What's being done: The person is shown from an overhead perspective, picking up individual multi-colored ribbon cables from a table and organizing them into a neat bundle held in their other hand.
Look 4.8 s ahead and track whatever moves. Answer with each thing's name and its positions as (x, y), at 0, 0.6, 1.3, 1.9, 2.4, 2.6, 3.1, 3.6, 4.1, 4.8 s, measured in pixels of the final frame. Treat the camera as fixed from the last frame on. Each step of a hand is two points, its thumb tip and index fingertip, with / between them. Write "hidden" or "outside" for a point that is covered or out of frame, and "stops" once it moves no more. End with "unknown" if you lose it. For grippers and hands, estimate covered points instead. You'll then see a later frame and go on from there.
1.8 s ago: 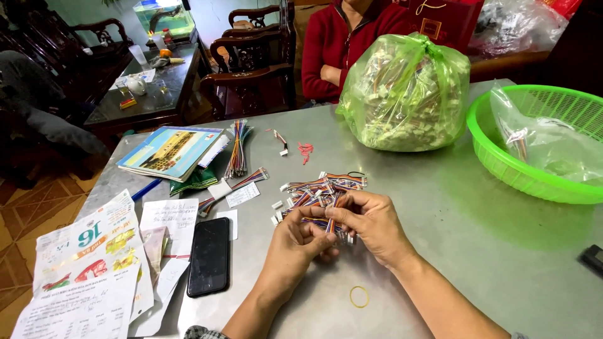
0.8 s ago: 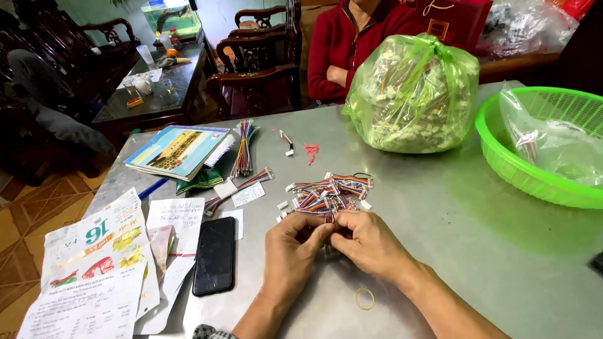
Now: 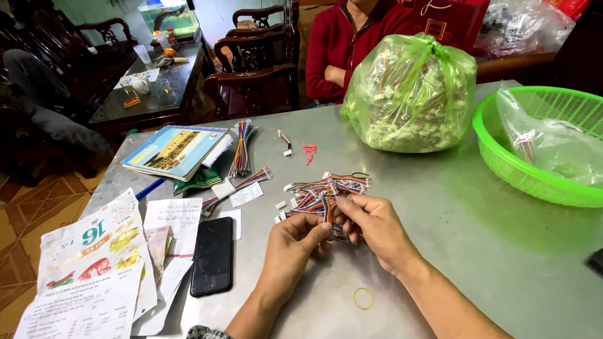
multi-colored ribbon cable: (329, 211) (330, 217) (332, 223) (326, 236) (331, 221) (330, 222) (334, 227) (330, 221) (337, 235) (339, 226)
left hand: (330, 224)/(331, 232) (331, 234)/(332, 242) (337, 234)/(330, 246) (322, 226)/(331, 220) (331, 231)/(331, 233) (337, 234)/(338, 240) (339, 241)/(330, 248) (334, 231)/(328, 238) (343, 248)/(332, 250) (345, 241)/(336, 247)
right hand: (338, 201)/(334, 219) (328, 221)/(329, 222) (330, 217)/(334, 219) (326, 233)/(332, 231) (331, 219)/(331, 220) (330, 219)/(332, 224) (329, 222)/(338, 228) (328, 217)/(332, 223) (330, 230)/(342, 233) (333, 209)/(345, 217)

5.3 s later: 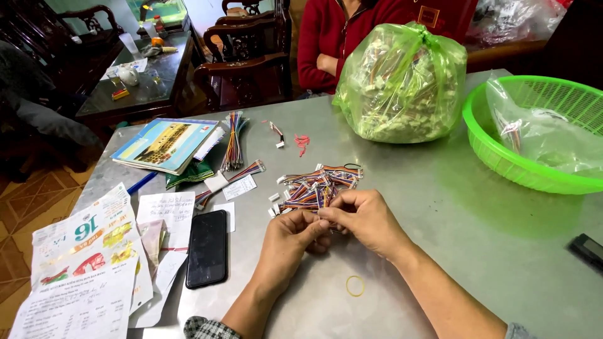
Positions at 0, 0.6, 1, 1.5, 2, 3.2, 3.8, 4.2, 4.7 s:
multi-colored ribbon cable: (320, 205) (321, 201) (337, 205) (368, 186) (364, 178) (355, 188) (336, 201) (332, 206) (332, 208)
left hand: (327, 222)/(325, 232) (321, 217)/(327, 224) (321, 217)/(329, 228) (343, 244)/(353, 218) (359, 255)/(334, 240) (347, 249)/(338, 245) (307, 208)/(309, 203) (309, 210)/(313, 200) (311, 211)/(313, 208)
right hand: (320, 210)/(329, 219) (321, 209)/(327, 217) (334, 191)/(336, 198) (360, 182)/(359, 181) (356, 184)/(361, 186) (339, 194)/(343, 196) (327, 211)/(329, 213) (324, 217)/(327, 220) (323, 218)/(329, 222)

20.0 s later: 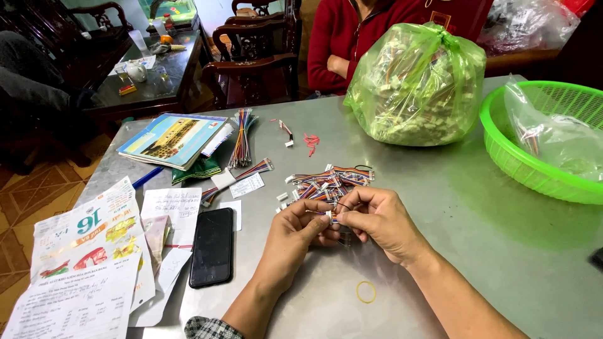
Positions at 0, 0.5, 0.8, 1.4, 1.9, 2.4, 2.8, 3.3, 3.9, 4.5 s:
multi-colored ribbon cable: (339, 216) (340, 217) (344, 219) (341, 221) (341, 219) (339, 222) (417, 182) (418, 196) stops
small white plastic connector: (329, 217) (329, 218) (329, 218) (332, 219) (332, 217) (331, 218) (401, 174) (396, 183) stops
multi-colored ribbon cable: hidden hidden hidden hidden hidden hidden (324, 233) (324, 233) (334, 222) (332, 205)
left hand: (329, 217)/(331, 211) (329, 218)/(333, 214) (329, 218)/(331, 213) (330, 219)/(334, 214) (331, 219)/(334, 215) (328, 217)/(332, 216) (283, 196)/(286, 206) (284, 191)/(292, 225) (310, 229)/(315, 218) (312, 221)/(311, 216)
right hand: (337, 217)/(344, 218) (338, 213)/(342, 212) (339, 207)/(344, 211) (345, 219)/(348, 222) (342, 216)/(348, 221) (335, 218)/(340, 219) (410, 177)/(411, 179) (355, 226)/(360, 218) (339, 232)/(346, 220) (354, 205)/(346, 197)

